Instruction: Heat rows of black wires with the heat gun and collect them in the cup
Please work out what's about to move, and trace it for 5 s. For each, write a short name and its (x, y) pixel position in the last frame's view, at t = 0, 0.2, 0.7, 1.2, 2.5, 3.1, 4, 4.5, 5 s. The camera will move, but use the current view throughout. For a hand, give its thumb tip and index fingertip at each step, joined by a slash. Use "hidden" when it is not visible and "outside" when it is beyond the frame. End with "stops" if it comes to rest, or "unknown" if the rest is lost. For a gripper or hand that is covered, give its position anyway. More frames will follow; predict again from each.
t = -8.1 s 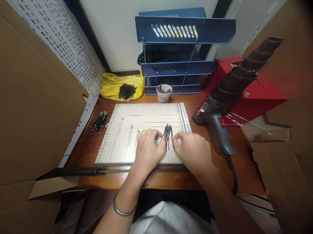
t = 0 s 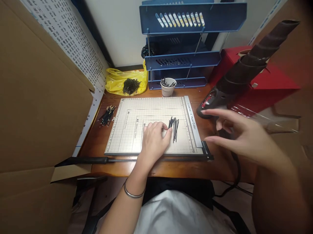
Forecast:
left hand: (169, 128)/(167, 132) (169, 128)/(167, 132) (168, 128)/(167, 131) (168, 129)/(166, 132) (168, 130)/(166, 133) (170, 130)/(167, 133) (176, 143)/(167, 134) (173, 142)/(168, 135) (171, 143)/(168, 136)
right hand: (203, 137)/(203, 116) (199, 137)/(199, 120) (174, 131)/(179, 133) (175, 130)/(178, 132) (178, 130)/(180, 133) (181, 132)/(180, 135) (181, 121)/(176, 123) (178, 118)/(170, 119) (178, 117)/(173, 118)

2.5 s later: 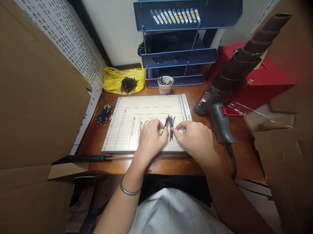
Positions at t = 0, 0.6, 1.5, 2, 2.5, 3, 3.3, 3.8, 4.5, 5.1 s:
left hand: (164, 128)/(162, 131) (166, 128)/(163, 131) (172, 141)/(164, 132) (169, 140)/(164, 133) (167, 141)/(164, 134) (173, 142)/(164, 135) (174, 141)/(163, 135) (167, 129)/(163, 135) (165, 128)/(163, 130) (167, 141)/(163, 134)
right hand: (174, 128)/(176, 131) (177, 130)/(177, 133) (177, 119)/(172, 121) (174, 116)/(167, 118) (174, 116)/(170, 117) (179, 117)/(170, 116) (180, 118)/(170, 117) (175, 117)/(169, 115) (173, 126)/(175, 128) (171, 121)/(164, 118)

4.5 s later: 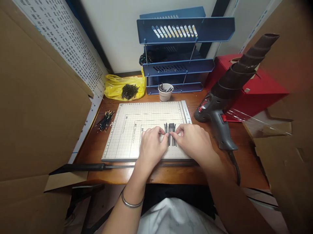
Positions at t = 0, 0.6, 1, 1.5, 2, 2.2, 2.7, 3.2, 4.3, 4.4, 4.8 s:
bunch of short black wires: (170, 135) (170, 135) (170, 135) (170, 135) (171, 133) (170, 134) (173, 133) (173, 136) (167, 126) (170, 128) (174, 133)
left hand: (166, 134)/(164, 137) (169, 148)/(165, 140) (169, 148)/(165, 140) (171, 139)/(165, 139) (173, 138)/(164, 139) (171, 138)/(164, 139) (173, 137)/(168, 134) (164, 138)/(165, 142) (171, 130)/(176, 142) (175, 132)/(180, 144) (175, 141)/(178, 152)
right hand: (174, 132)/(177, 134) (173, 127)/(165, 124) (174, 126)/(168, 124) (177, 125)/(172, 123) (181, 127)/(177, 122) (179, 129)/(175, 123) (191, 132)/(187, 127) (177, 138)/(173, 130) (174, 130)/(173, 123) (170, 136)/(169, 136) (169, 134)/(175, 148)

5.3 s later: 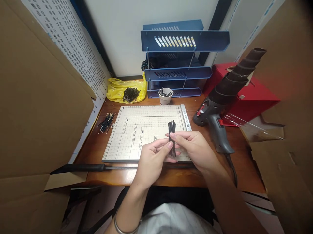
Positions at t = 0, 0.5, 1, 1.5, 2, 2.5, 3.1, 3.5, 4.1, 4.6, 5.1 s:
left hand: (176, 142)/(179, 141) (177, 143)/(174, 146) (177, 144)/(170, 150) (179, 145)/(173, 148) (178, 146)/(172, 148) (176, 145)/(176, 144) (177, 145)/(178, 150) (176, 144)/(178, 147) (163, 137)/(166, 139) (167, 145)/(169, 135) (161, 149)/(165, 136)
right hand: (168, 135)/(169, 146) (166, 137)/(172, 144) (167, 142)/(173, 144) (168, 142)/(173, 146) (167, 141)/(172, 147) (169, 138)/(176, 151) (171, 139)/(178, 154) (170, 139)/(173, 150) (184, 138)/(184, 133) (186, 141)/(176, 131) (166, 155)/(160, 138)

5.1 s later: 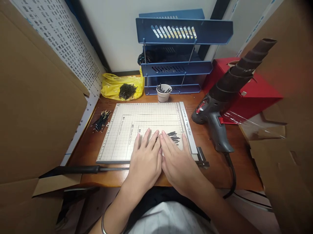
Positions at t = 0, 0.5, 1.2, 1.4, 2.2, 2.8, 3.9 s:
left hand: (159, 149)/(163, 135) (158, 148)/(163, 135) (165, 144)/(165, 134) (167, 141)/(168, 136) (165, 138)/(170, 133) (167, 133)/(171, 133) (178, 150)/(171, 133)
right hand: (164, 155)/(158, 137) (163, 156)/(158, 138) (200, 135)/(191, 126) (201, 140)/(188, 130) (192, 138)/(180, 134) (180, 136)/(177, 138) (179, 133)/(175, 136)

